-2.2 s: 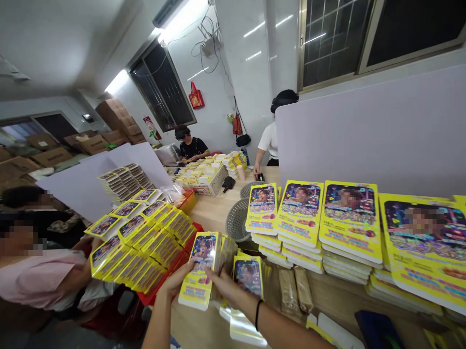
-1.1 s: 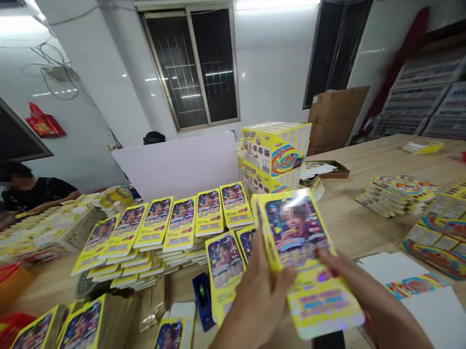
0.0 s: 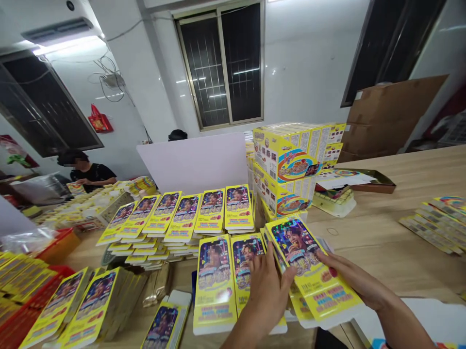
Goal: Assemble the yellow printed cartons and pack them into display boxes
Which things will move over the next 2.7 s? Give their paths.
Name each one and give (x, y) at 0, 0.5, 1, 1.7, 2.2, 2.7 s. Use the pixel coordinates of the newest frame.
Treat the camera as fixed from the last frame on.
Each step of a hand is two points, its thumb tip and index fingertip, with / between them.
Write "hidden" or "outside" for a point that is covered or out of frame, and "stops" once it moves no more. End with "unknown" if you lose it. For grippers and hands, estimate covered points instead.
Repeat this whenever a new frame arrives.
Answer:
stack of yellow printed cartons: (309, 269) (302, 275) (304, 268) (256, 269) (289, 250) (293, 261)
small stack of yellow printed cartons: hidden hidden hidden hidden (256, 254) (258, 268)
left hand: (291, 266)/(271, 242) (296, 268)/(267, 239) (286, 252)/(269, 233) (245, 257)/(228, 238) (233, 250)/(222, 232) (246, 265)/(234, 245)
right hand: (311, 252)/(301, 256) (303, 245)/(291, 239) (298, 238)/(293, 227) (259, 244)/(258, 220) (290, 232)/(291, 214) (289, 242)/(289, 224)

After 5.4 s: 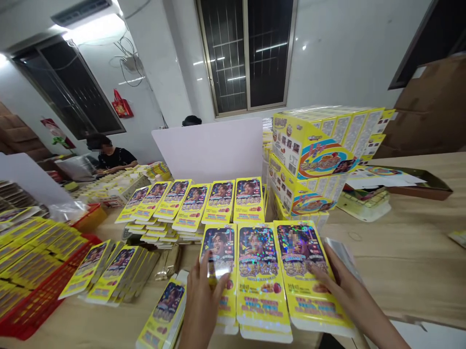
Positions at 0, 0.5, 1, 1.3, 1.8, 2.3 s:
stack of yellow printed cartons: hidden (311, 280) (310, 262) (308, 266) stops
left hand: (222, 271)/(209, 251) (218, 274)/(203, 252) (224, 266)/(213, 243) (220, 276)/(208, 249) (256, 334)/(244, 294) (258, 328)/(247, 293)

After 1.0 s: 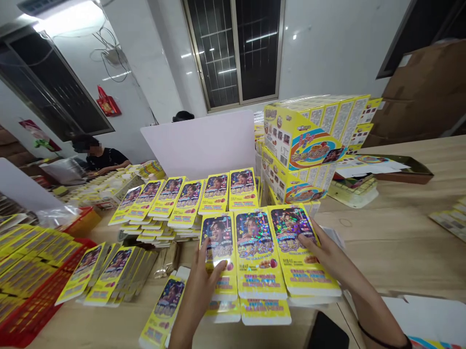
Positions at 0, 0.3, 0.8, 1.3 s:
left hand: (220, 259)/(208, 238) (216, 269)/(204, 244) (253, 320)/(240, 284) (255, 314)/(244, 283)
right hand: (300, 231)/(303, 214) (304, 237)/(303, 220) (302, 239)/(299, 225) (303, 241)/(299, 227)

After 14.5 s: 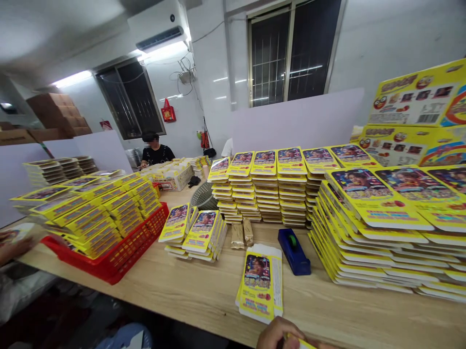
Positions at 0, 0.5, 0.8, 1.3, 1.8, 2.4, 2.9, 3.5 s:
blue tape dispenser: (294, 250) (294, 250) (294, 250) (294, 250) (292, 248) (302, 250) stops
yellow printed carton: hidden hidden hidden (284, 342) (267, 325) (268, 322) (266, 330) (262, 343)

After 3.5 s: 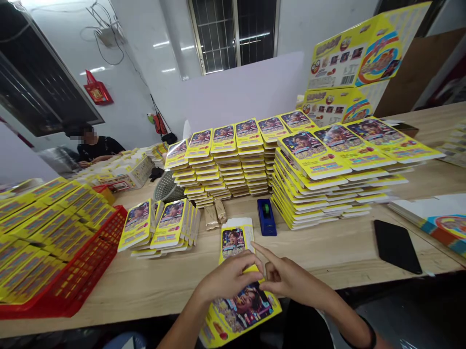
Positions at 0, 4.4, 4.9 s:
yellow printed carton: (239, 308) (271, 273) (279, 282)
left hand: (265, 275)/(264, 278) (250, 260)/(245, 246) unknown
right hand: (264, 289)/(252, 242) (286, 261)/(280, 238) (295, 261)/(285, 241)

